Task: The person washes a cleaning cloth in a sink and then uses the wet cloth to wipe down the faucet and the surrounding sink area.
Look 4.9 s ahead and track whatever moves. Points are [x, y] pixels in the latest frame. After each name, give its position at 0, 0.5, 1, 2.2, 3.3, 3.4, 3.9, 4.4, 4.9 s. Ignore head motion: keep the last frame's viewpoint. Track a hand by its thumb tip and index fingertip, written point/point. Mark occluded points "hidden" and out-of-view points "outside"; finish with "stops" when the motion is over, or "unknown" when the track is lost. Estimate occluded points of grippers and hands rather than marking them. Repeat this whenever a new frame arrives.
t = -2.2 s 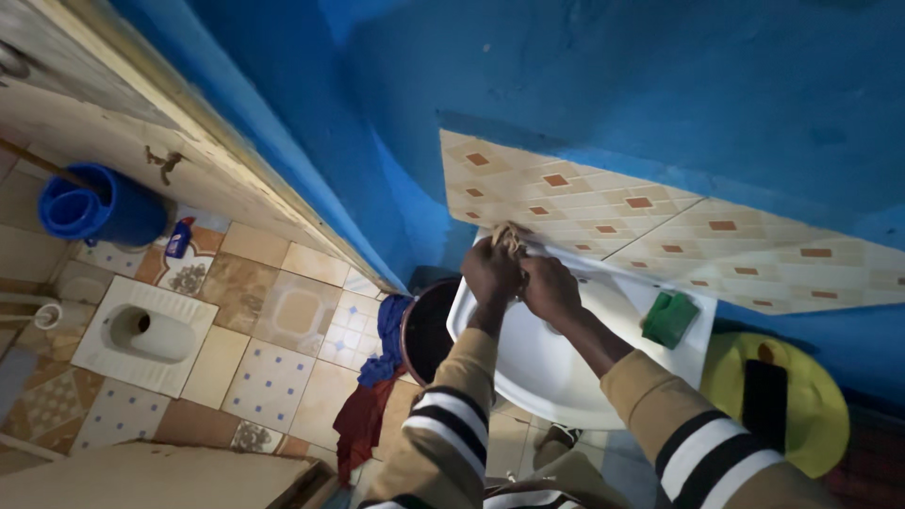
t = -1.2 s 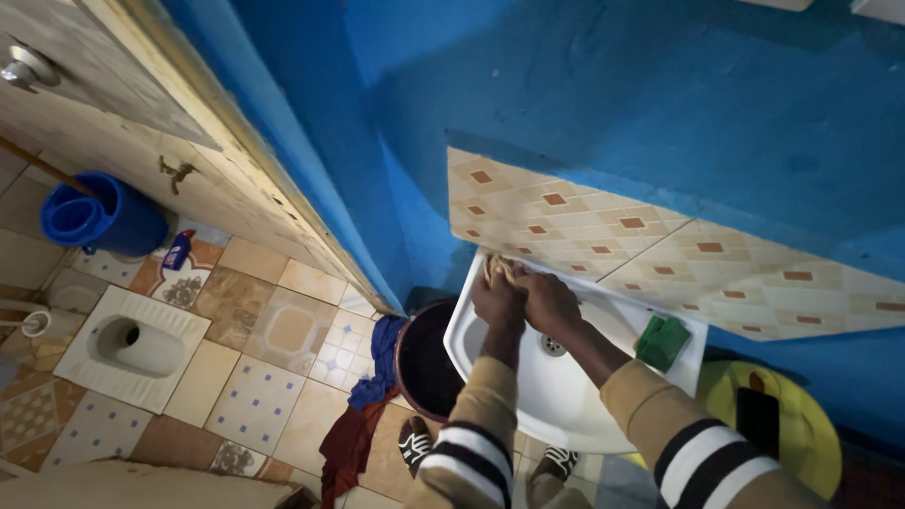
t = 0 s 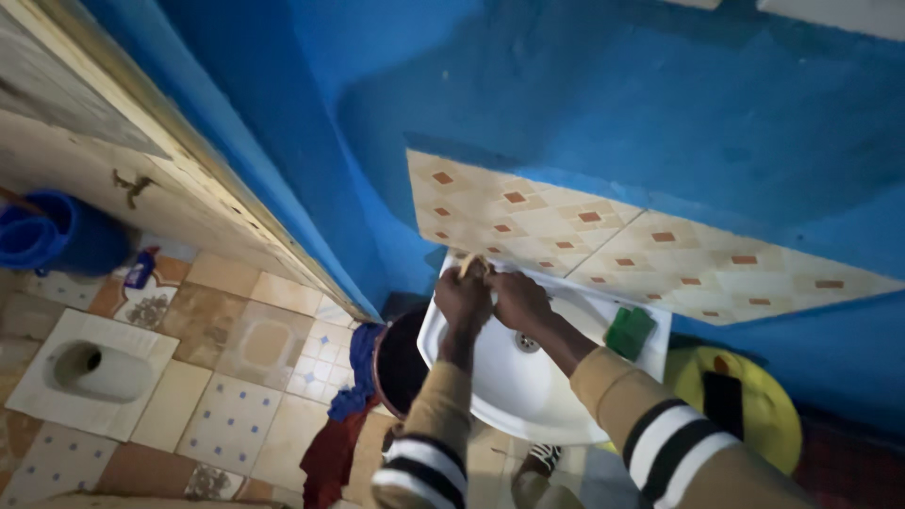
beige cleaning cloth: [474, 267] [468, 283] [470, 270] [470, 273] [468, 279] [466, 277] [454, 282] [456, 281] [497, 319]
left hand: [480, 274]/[472, 272] [470, 281]/[471, 273] [470, 269]/[467, 269] [482, 274]/[472, 279] [480, 279]/[475, 280] [482, 275]/[477, 276] [477, 282]/[461, 277] [476, 302]/[467, 279] [503, 339]/[498, 323]
right hand: [500, 304]/[490, 285] [495, 299]/[487, 287] [500, 305]/[489, 290] [498, 297]/[490, 276] [495, 294]/[490, 289] [497, 303]/[487, 289] [489, 277]/[487, 281] [491, 295]/[488, 284] [508, 336]/[501, 329]

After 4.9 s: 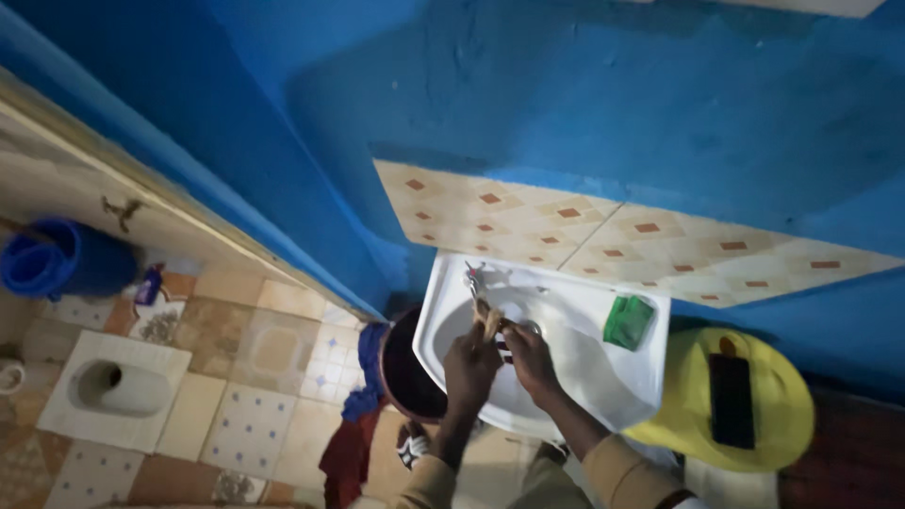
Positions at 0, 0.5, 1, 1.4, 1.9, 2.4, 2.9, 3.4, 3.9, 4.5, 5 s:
beige cleaning cloth: [489, 320] [491, 275] [485, 309] [477, 332] [488, 302] [482, 327] [477, 320] [483, 331] [507, 341] [507, 362] [524, 368]
left hand: [494, 341]/[489, 325] [487, 282]/[482, 276] [481, 279]/[484, 272] [478, 276]/[486, 273] [483, 275]/[488, 270] [486, 276]/[489, 268] [485, 278]/[489, 267] [486, 274]/[478, 279] [477, 300]/[482, 306] [480, 355]/[481, 352] [522, 383]/[515, 366]
right hand: [503, 335]/[496, 328] [485, 306]/[491, 293] [478, 331]/[474, 320] [485, 339]/[481, 325] [476, 320]/[488, 309] [478, 317]/[478, 311] [480, 297]/[479, 301] [482, 304]/[479, 304] [515, 329]/[505, 331] [528, 350]/[516, 349] [539, 336]/[532, 332]

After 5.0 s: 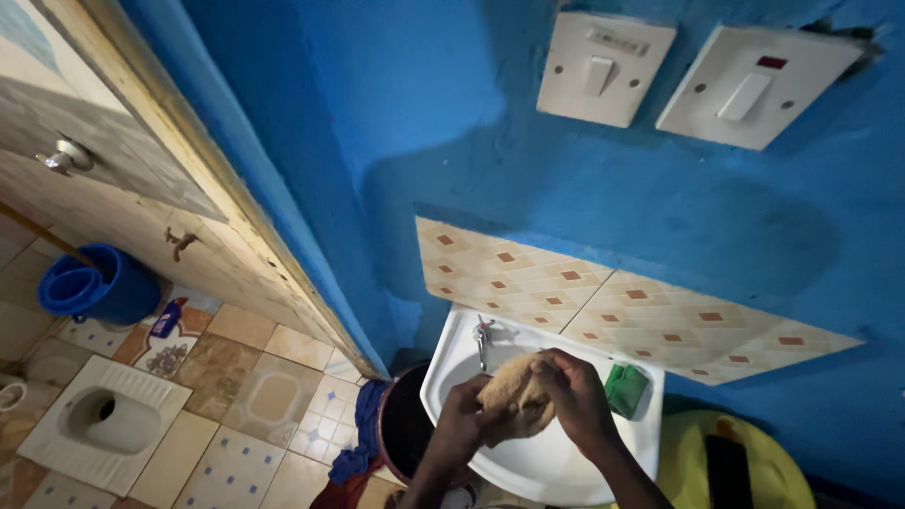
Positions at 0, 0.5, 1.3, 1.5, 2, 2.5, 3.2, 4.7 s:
beige cleaning cloth: [518, 394] [514, 383] [530, 409] [539, 405] [526, 428] [481, 409] [484, 399] [474, 345]
left hand: [515, 405]/[510, 391] [484, 357]/[497, 343] [494, 396]/[494, 376] [516, 430]/[521, 389] [505, 413]/[503, 415] [471, 407]/[476, 394] [455, 409]/[456, 389] [482, 371]/[478, 344]
right hand: [533, 366]/[527, 364] [547, 400]/[548, 387] [583, 394]/[573, 378] [570, 424]/[567, 375] [572, 409]/[568, 401] [487, 444]/[483, 431] [473, 425]/[479, 405] [491, 347]/[480, 305]

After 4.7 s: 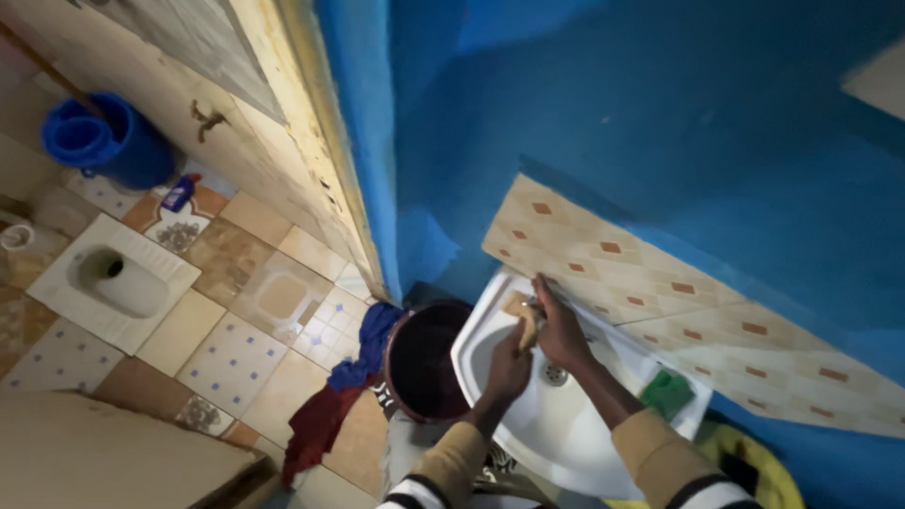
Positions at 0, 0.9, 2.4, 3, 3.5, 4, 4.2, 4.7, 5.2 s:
beige cleaning cloth: [522, 317] [530, 325] [525, 329] [559, 358] [546, 322] [543, 322] [550, 310] [514, 344] [552, 314]
left hand: [525, 347]/[526, 317] [542, 365]/[539, 339] [541, 333]/[540, 345] [546, 342]/[550, 332] [544, 293]/[539, 292] [537, 289]/[531, 286] [545, 294]/[538, 293] [550, 296]/[547, 294] [532, 295]/[537, 280]
right hand: [541, 325]/[540, 277] [534, 309]/[531, 281] [540, 313]/[529, 285] [571, 352]/[567, 354] [544, 342]/[548, 312] [533, 350]/[526, 325] [534, 347]/[527, 321] [540, 353]/[530, 337] [557, 312]/[561, 302]

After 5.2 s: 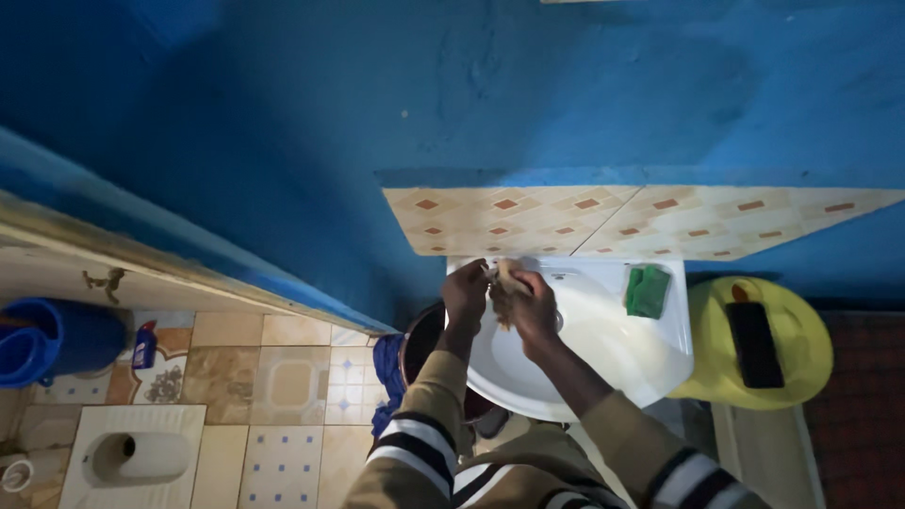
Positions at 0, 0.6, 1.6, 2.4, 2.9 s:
beige cleaning cloth: [508, 287] [490, 263] [486, 274] stops
left hand: [484, 277]/[483, 260] [476, 288]/[482, 262] [480, 287]/[480, 269] [481, 287]/[482, 280] [481, 289]/[481, 286]
right hand: [510, 283]/[511, 271] [496, 293]/[477, 271] [489, 297]/[474, 281] [497, 295]/[478, 286] [493, 298]/[481, 293]

